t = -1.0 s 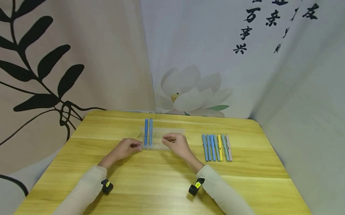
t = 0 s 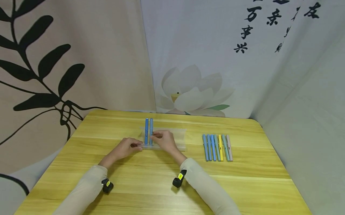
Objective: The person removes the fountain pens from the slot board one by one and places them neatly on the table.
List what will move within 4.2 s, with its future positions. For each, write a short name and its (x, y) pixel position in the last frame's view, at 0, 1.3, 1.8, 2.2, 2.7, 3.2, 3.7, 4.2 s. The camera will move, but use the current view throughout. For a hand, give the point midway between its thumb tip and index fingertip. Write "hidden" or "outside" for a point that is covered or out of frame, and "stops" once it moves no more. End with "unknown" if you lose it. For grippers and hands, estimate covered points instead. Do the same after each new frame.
light blue fountain pen: (151, 131) (152, 128) (159, 127) (167, 128) (179, 129) (191, 131) (204, 133) (217, 134)
right hand: (148, 135) (148, 131) (155, 130) (162, 131) (174, 131) (187, 132) (199, 135) (212, 136)

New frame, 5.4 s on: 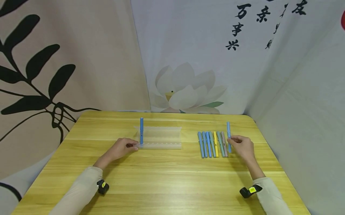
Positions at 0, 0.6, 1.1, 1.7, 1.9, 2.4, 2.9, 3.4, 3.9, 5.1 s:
light blue fountain pen: (229, 137) (230, 142) (230, 143) stops
right hand: (226, 138) (227, 143) (227, 145) (225, 145) (225, 144) (219, 135) (203, 132) (187, 133) (174, 131) (153, 135)

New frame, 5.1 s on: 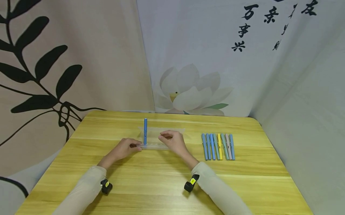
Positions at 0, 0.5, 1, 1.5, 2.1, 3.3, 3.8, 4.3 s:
darker blue fountain pen: (145, 131) (145, 131) (145, 131) (145, 132) (146, 130) (159, 129) (170, 131) (185, 131)
right hand: (156, 135) (149, 136) (144, 134) (142, 136) (142, 135) (155, 132) (166, 133) (182, 134)

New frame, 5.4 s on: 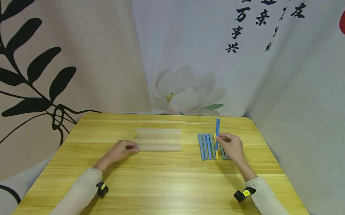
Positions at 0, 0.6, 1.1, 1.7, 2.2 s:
darker blue fountain pen: (217, 134) (230, 140) (234, 143) (234, 146) (233, 146)
right hand: (213, 136) (227, 139) (230, 144) (230, 147) (229, 147)

